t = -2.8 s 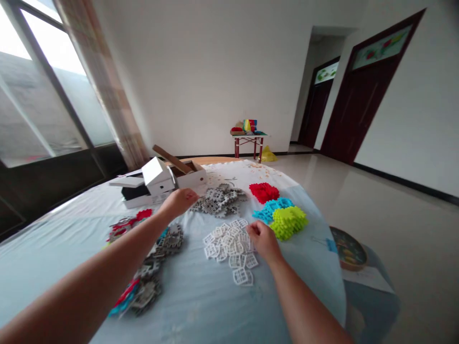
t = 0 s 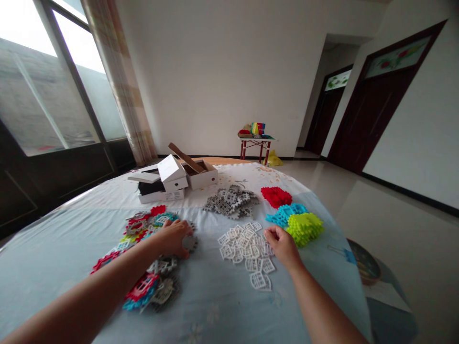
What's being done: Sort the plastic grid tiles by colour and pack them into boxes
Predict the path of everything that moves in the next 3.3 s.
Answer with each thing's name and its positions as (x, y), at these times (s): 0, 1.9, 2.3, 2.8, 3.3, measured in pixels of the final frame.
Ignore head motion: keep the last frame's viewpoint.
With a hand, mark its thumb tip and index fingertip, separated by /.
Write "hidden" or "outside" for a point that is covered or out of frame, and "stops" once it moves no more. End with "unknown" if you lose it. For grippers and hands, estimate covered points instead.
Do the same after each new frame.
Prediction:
right hand: (266, 231)/(267, 236) (218, 245)/(216, 245) (189, 245)/(184, 242) (236, 228)/(230, 219) (201, 232)/(193, 224)

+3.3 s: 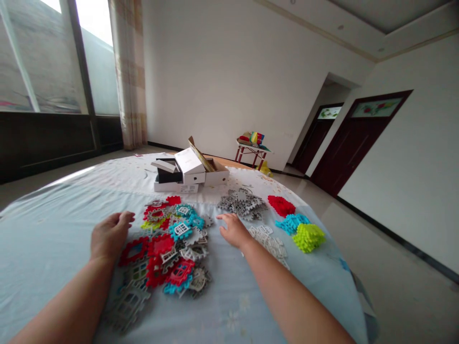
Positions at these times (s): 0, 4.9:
right hand: (223, 227)/(216, 218) (208, 218)/(208, 214)

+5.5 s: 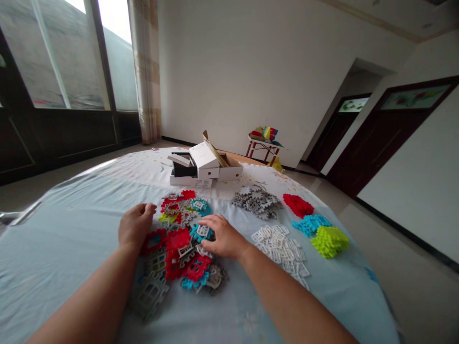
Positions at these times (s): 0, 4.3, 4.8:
grey frame tile: hidden (240, 214) (248, 208)
right hand: (202, 243)/(196, 223) (243, 215)/(242, 216) (247, 208)/(245, 205)

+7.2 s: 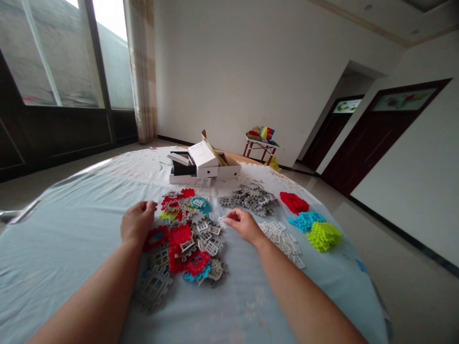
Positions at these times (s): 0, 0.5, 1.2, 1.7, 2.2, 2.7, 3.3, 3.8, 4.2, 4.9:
white grid tile: (222, 221) (231, 228) (239, 225) hidden hidden hidden hidden hidden hidden hidden
right hand: (225, 220)/(227, 219) (268, 216)/(266, 214) (242, 223)/(235, 224) (291, 229)/(287, 224) (291, 230)/(286, 226) (296, 229)/(289, 225) (299, 229)/(292, 225) (292, 231)/(286, 228) stops

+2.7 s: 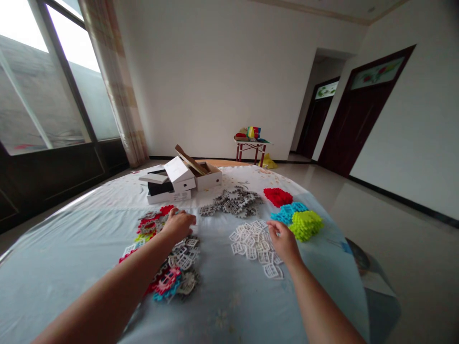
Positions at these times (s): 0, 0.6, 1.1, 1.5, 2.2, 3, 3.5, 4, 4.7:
blue tile with white window: (176, 219) (176, 219) (176, 219) (176, 219) (176, 219) (205, 222) (202, 222) (204, 233) (204, 233)
left hand: (190, 231)/(194, 228) (222, 211)/(220, 208) (156, 211)/(155, 209) (171, 213)/(173, 214) (133, 229)/(142, 227) (213, 212)/(211, 216) (204, 215)/(203, 215) (190, 211)/(188, 215) (192, 218)/(189, 213)

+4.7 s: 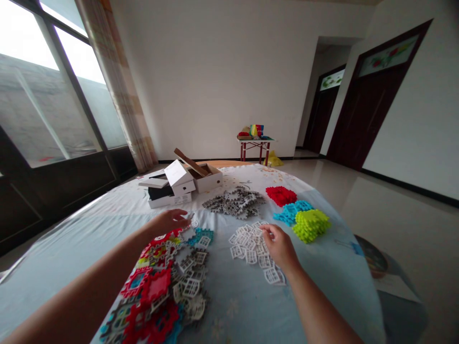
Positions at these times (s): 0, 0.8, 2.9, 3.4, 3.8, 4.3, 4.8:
blue tile with white window: (204, 237) (204, 237) (234, 251) (291, 197) hidden hidden hidden
left hand: (190, 222)/(189, 216) (207, 209)/(204, 207) unknown
right hand: (266, 232)/(260, 229) (265, 232)/(259, 228) (236, 265)/(233, 240) (292, 202)/(290, 191) (288, 201)/(286, 193) (209, 253)/(202, 247) (180, 269)/(181, 250)

